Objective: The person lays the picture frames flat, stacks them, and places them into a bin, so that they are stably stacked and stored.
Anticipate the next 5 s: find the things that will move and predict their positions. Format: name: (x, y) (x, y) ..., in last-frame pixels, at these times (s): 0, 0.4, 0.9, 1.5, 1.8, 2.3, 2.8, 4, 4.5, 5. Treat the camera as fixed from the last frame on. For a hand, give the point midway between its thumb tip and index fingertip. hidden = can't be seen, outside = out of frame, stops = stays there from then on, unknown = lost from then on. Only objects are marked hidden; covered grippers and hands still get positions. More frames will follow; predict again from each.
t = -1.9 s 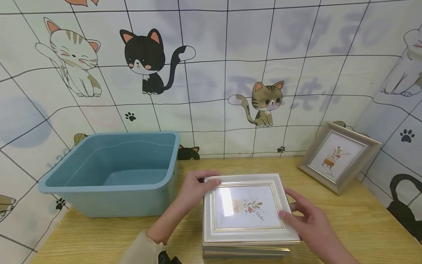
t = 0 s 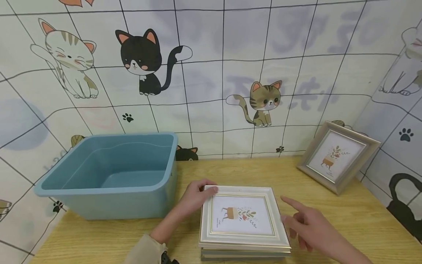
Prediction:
champagne silver picture frame: (338, 157) (338, 157) (338, 157) (334, 156) (334, 157) (331, 160) (326, 165) (326, 173) (326, 161) (328, 155)
right hand: (284, 206) (338, 152) (366, 124) (359, 133) (355, 136) (357, 137) (352, 141) (357, 148) (369, 142) (377, 141)

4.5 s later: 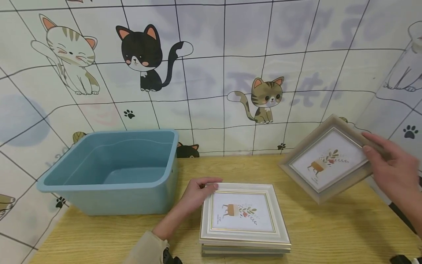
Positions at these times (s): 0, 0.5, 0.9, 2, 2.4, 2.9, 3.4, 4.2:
champagne silver picture frame: (328, 158) (329, 152) (304, 154) (264, 186) (259, 190) (256, 193) (256, 195) (259, 200)
left hand: (222, 182) (217, 177) (225, 174) (236, 174) (239, 173) (241, 172) (241, 172) (242, 181)
right hand: (371, 139) (380, 138) (353, 137) (302, 155) (295, 158) (291, 160) (291, 162) (295, 165)

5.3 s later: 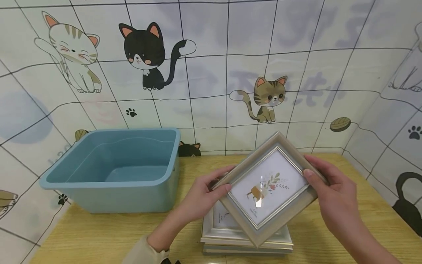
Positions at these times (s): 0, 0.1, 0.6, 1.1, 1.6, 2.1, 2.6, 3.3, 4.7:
champagne silver picture frame: (267, 188) (266, 187) (253, 188) (245, 195) (245, 198) (245, 202) (245, 204) stops
left hand: (236, 177) (235, 175) (224, 167) (220, 168) (221, 171) (221, 175) (223, 176) stops
right hand: (307, 163) (306, 163) (291, 178) (283, 196) (284, 200) (284, 204) (285, 209) (284, 208) (285, 205)

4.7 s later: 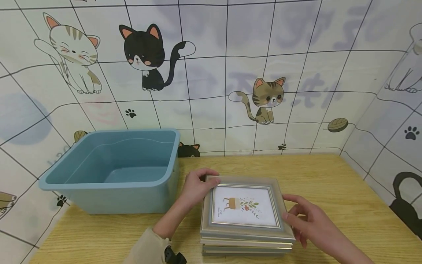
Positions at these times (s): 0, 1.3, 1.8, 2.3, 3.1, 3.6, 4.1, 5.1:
blue plastic bin: (116, 171) (116, 171) (116, 171) (115, 171) (134, 169) (144, 165) (152, 164) (164, 161)
left hand: (222, 178) (129, 165) (65, 164) (55, 165) (77, 164) (92, 162) (99, 163) (118, 157)
right hand: (283, 205) (219, 154) (167, 167) (146, 170) (171, 171) (187, 155) unknown

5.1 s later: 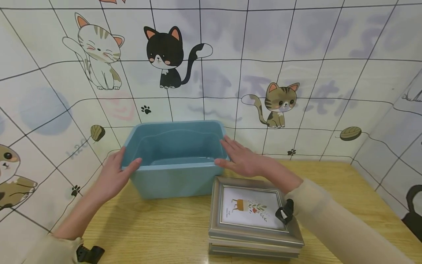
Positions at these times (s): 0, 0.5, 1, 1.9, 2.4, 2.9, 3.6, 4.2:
blue plastic bin: (177, 158) (191, 157) (205, 156) (228, 157) (237, 157) stops
left hand: (133, 152) (148, 149) (164, 147) (187, 148) (195, 149) (196, 151) (213, 193) (221, 195)
right hand: (222, 150) (235, 150) (250, 151) (276, 151) (285, 152) (295, 156) (295, 196) (289, 195)

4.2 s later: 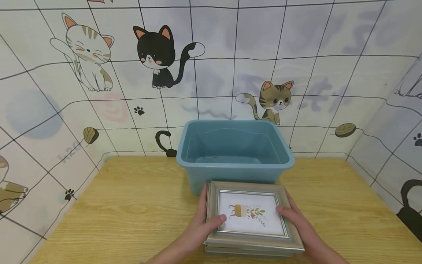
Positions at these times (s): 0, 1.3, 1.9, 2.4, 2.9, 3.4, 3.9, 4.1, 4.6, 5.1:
white picture frame with gold trim: (251, 249) (251, 248) hidden hidden hidden hidden hidden (247, 257) (250, 252) (255, 228)
champagne silver picture frame: (251, 214) (249, 213) (253, 225) (254, 234) (251, 230) (248, 223) (246, 215) (244, 213) (248, 204) (252, 181)
stack of gray and gold picture frames: (249, 253) (250, 253) hidden hidden hidden hidden (244, 263) (245, 263) (246, 257) (248, 235)
left hand: (217, 197) (217, 197) (217, 208) (217, 209) (214, 207) (212, 202) (206, 192) (203, 187) (205, 176) (204, 156)
right hand: (285, 194) (283, 193) (289, 203) (294, 217) (293, 223) (292, 215) (291, 205) (291, 202) (293, 192) (301, 166)

